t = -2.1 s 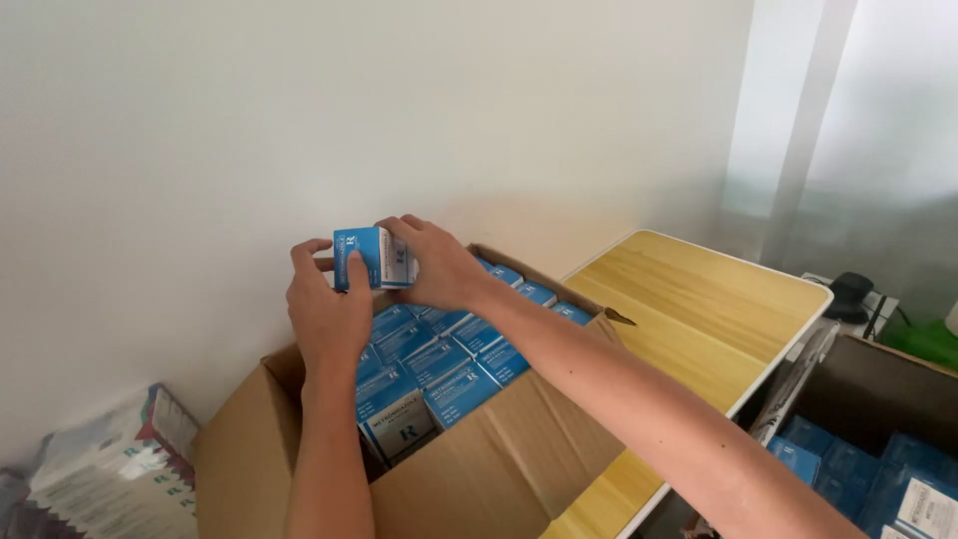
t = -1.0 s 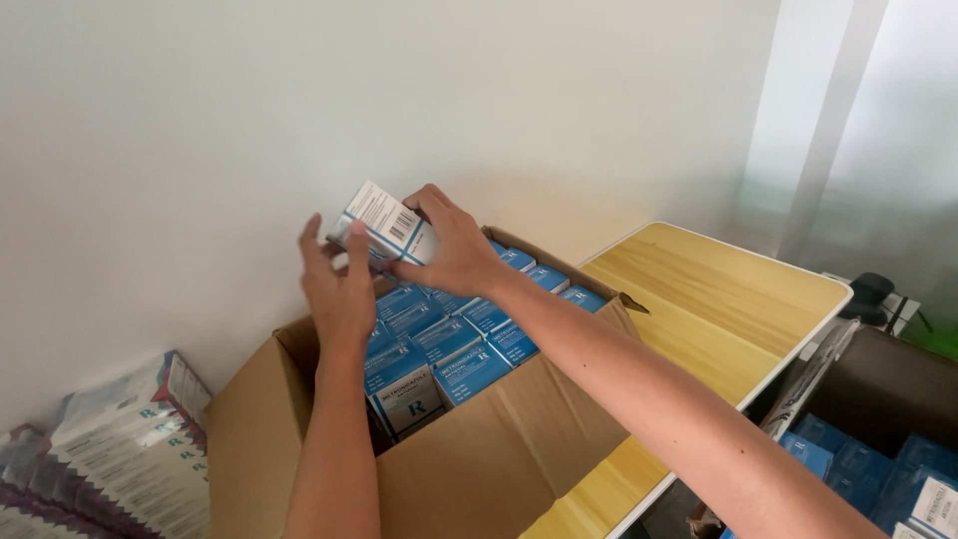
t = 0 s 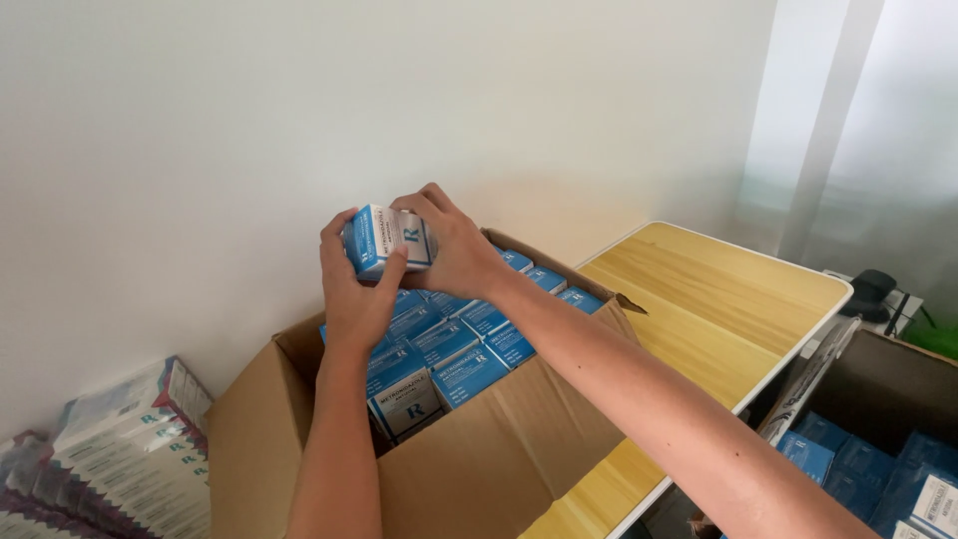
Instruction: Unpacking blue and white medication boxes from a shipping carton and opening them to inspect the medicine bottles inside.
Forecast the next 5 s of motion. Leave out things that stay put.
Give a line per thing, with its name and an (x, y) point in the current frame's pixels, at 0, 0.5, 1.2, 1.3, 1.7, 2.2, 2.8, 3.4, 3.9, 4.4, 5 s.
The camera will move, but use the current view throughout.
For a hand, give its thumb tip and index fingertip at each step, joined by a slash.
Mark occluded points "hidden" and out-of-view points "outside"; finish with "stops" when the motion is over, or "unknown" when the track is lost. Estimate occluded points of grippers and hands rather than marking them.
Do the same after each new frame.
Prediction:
blue and white medication box: (389, 241) (394, 250) (395, 248) (395, 251) (392, 258) (398, 250) (398, 252) (406, 229) stops
left hand: (404, 251)/(352, 210) (405, 273)/(369, 200) (377, 235)/(371, 223) (387, 242)/(381, 229) (393, 249)/(379, 234) (381, 249)/(362, 227) (371, 264)/(357, 231) (371, 255)/(368, 246) (374, 247)/(376, 247) (428, 266)/(386, 218) (436, 270)/(382, 202)
right hand: (395, 281)/(391, 207) (403, 284)/(382, 200) (403, 295)/(386, 218) (405, 297)/(399, 228) (408, 293)/(379, 220) (411, 268)/(371, 223) (413, 270)/(378, 219) (399, 265)/(402, 187) (406, 277)/(398, 193) (418, 266)/(396, 193) (427, 268)/(399, 193)

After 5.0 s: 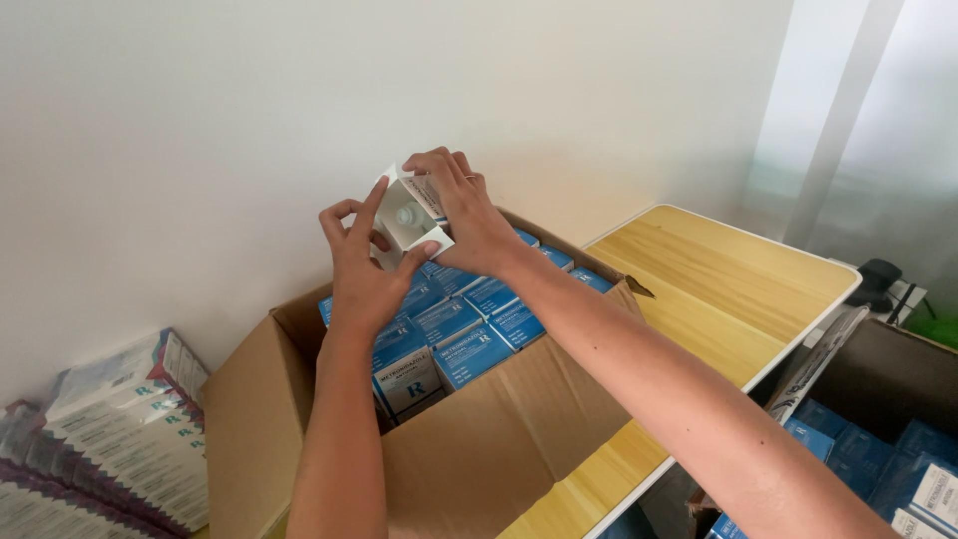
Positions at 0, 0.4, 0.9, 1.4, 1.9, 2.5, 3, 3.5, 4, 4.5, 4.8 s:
blue and white medication box: (412, 214) (412, 218) (411, 211) (410, 203) (448, 159) (414, 193) (409, 191) (404, 200) (413, 197) (419, 197) (431, 184)
clear medicine bottle: (406, 217) (402, 222) (399, 219) (386, 203) (397, 258) hidden hidden hidden hidden (405, 276) (405, 276)
folded paper leaflet: hidden hidden hidden hidden (459, 164) hidden hidden hidden (403, 201) (411, 196) (369, 203)
left hand: (443, 252)/(389, 180) (428, 242)/(385, 198) (414, 230)/(380, 176) (391, 217)/(385, 188) (369, 231)/(365, 206) (400, 221)/(405, 211) (434, 239)/(424, 227) (439, 243)/(421, 230) (429, 247)/(431, 220) (412, 234)/(423, 226) (351, 208)/(358, 199)
right hand: (433, 250)/(406, 171) (425, 254)/(401, 181) (416, 234)/(407, 176) (426, 233)/(416, 160) (429, 194)/(479, 121) (419, 226)/(418, 162) (431, 229)/(383, 184) (433, 241)/(386, 181) (441, 220)/(406, 167) (433, 220)/(417, 156) (425, 224)/(445, 145)

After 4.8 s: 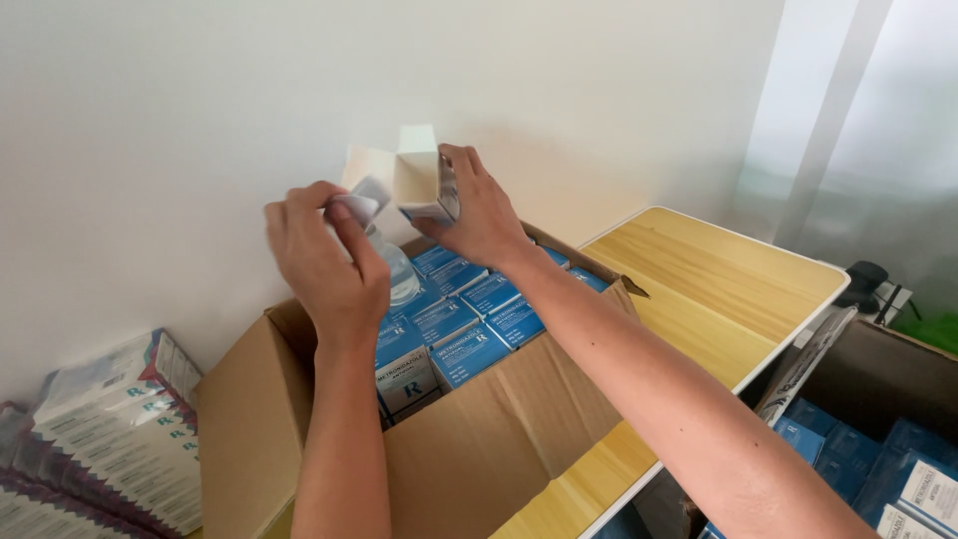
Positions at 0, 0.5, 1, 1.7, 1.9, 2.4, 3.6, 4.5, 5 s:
blue and white medication box: (424, 184) (430, 215) (428, 226) (411, 222) stops
clear medicine bottle: (394, 273) (394, 273) (394, 276) (360, 216) (364, 217) (359, 205) (354, 201) (346, 191) (362, 192)
folded paper leaflet: (362, 202) (410, 315) (400, 342) stops
left hand: (343, 207)/(350, 198) (389, 240)/(399, 244) (387, 247)/(354, 246) (317, 195)/(315, 175) (322, 189)/(319, 178) (364, 195)/(333, 186) (341, 200)/(335, 187) (347, 188)/(354, 197) (325, 193)/(333, 186)
right hand: (417, 224)/(438, 145) (417, 237)/(453, 147) (414, 233)/(438, 163) (375, 270)/(360, 177) (357, 276)/(359, 180) (375, 260)/(365, 168) (386, 238)/(364, 164) (380, 233)/(359, 180) (385, 233)/(363, 163)

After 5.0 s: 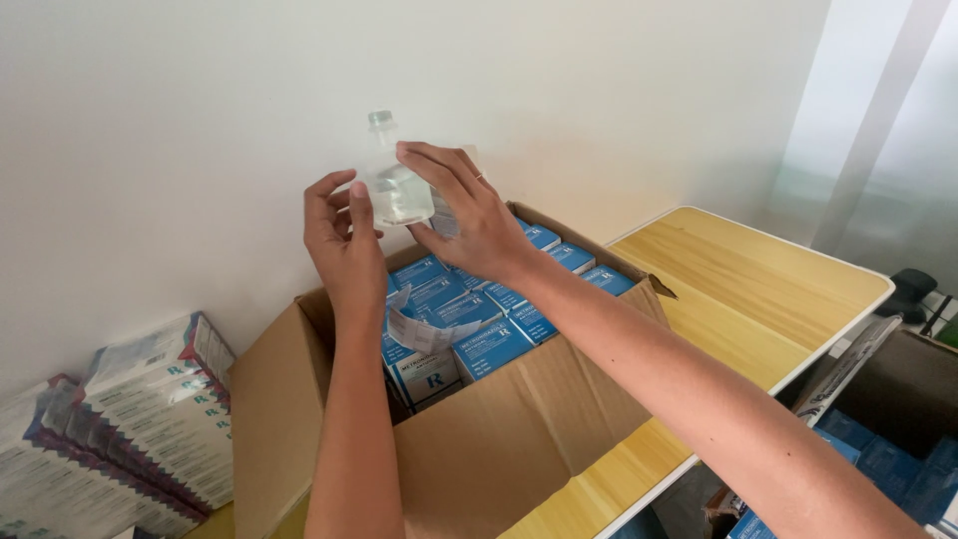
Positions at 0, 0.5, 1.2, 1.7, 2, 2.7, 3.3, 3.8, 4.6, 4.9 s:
blue and white medication box: (443, 214) (448, 210) (450, 211) (434, 206) (442, 196) (419, 197) (410, 195) (420, 192) (457, 251) (457, 251)
clear medicine bottle: (395, 183) (348, 181) (388, 177) (389, 199) (401, 204) (404, 203) (416, 195) (418, 185) (437, 204) (444, 211)
folded paper leaflet: (425, 334) (425, 334) (425, 334) (425, 334) (425, 334) (425, 334) (425, 334) (425, 334) (425, 334) (402, 335)
left hand: (357, 184)/(365, 178) (382, 186)/(348, 166) (417, 197)/(366, 165) (406, 208)/(378, 195) (402, 191)/(381, 189) (420, 194)/(396, 201) (422, 200)/(409, 182) (395, 188)/(402, 194) (314, 198)/(356, 224) (251, 218)/(312, 239)
right hand: (414, 225)/(396, 155) (435, 199)/(459, 125) (421, 224)/(428, 164) (429, 238)/(413, 167) (440, 223)/(415, 163) (423, 235)/(419, 150) (410, 224)/(433, 172) (411, 218)/(444, 164) (411, 309)/(421, 268) (416, 338)/(425, 322)

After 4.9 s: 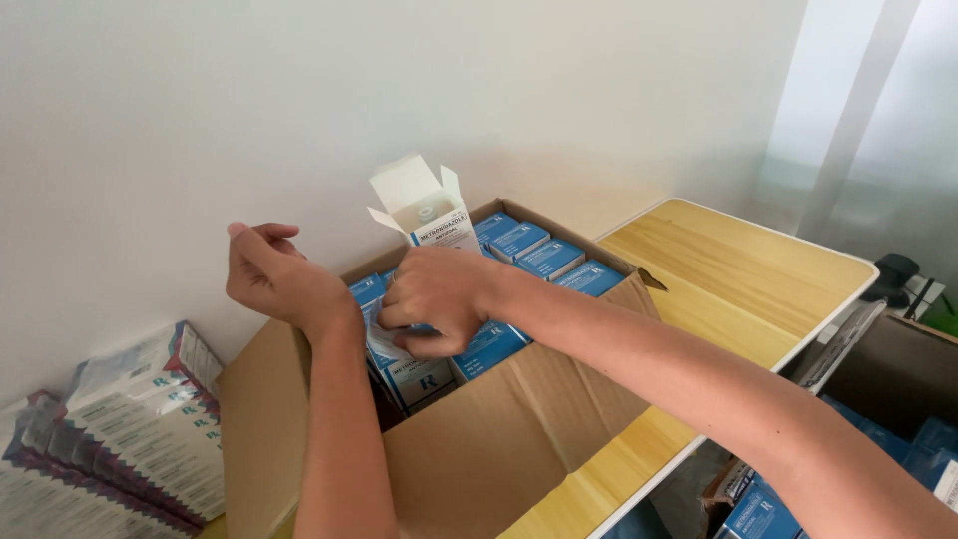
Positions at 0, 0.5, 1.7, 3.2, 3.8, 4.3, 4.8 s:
folded paper leaflet: (389, 340) (381, 202) (422, 192) (403, 191) (405, 198) (413, 201) (414, 204)
left hand: (231, 227)/(295, 246) (281, 202)/(298, 174) (397, 208)/(406, 171) (390, 203)/(384, 192) (392, 207)/(392, 200) (407, 209)/(406, 197) (401, 213)/(408, 211)
right hand: (404, 342)/(413, 326) (414, 209)/(420, 216) (435, 156)/(437, 171) (435, 191)/(431, 175) (441, 195)/(436, 186) (445, 199)/(445, 190) (444, 204)/(440, 197)

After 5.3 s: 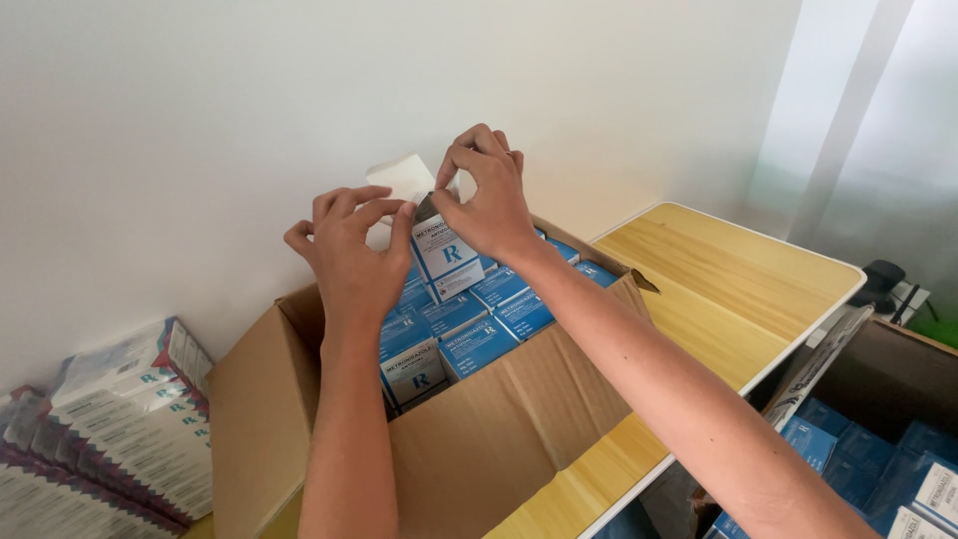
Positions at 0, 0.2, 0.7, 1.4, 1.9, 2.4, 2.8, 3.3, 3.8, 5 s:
left hand: (409, 209)/(407, 215) (406, 209)/(405, 215) (405, 218)/(413, 211) (403, 221)/(410, 218) (397, 219)/(414, 206) (393, 222)/(412, 213) (395, 225)/(400, 212) (413, 221)/(403, 206) (404, 218)/(406, 221) (400, 221)/(356, 202)
right hand: (446, 195)/(446, 194) (442, 200)/(441, 199) (436, 198)/(428, 203) (435, 202)/(431, 179) (440, 202)/(425, 199) (442, 201)/(425, 202) (434, 204)/(416, 194) (434, 203)/(416, 193) (435, 203)/(417, 198) (434, 214)/(429, 159)

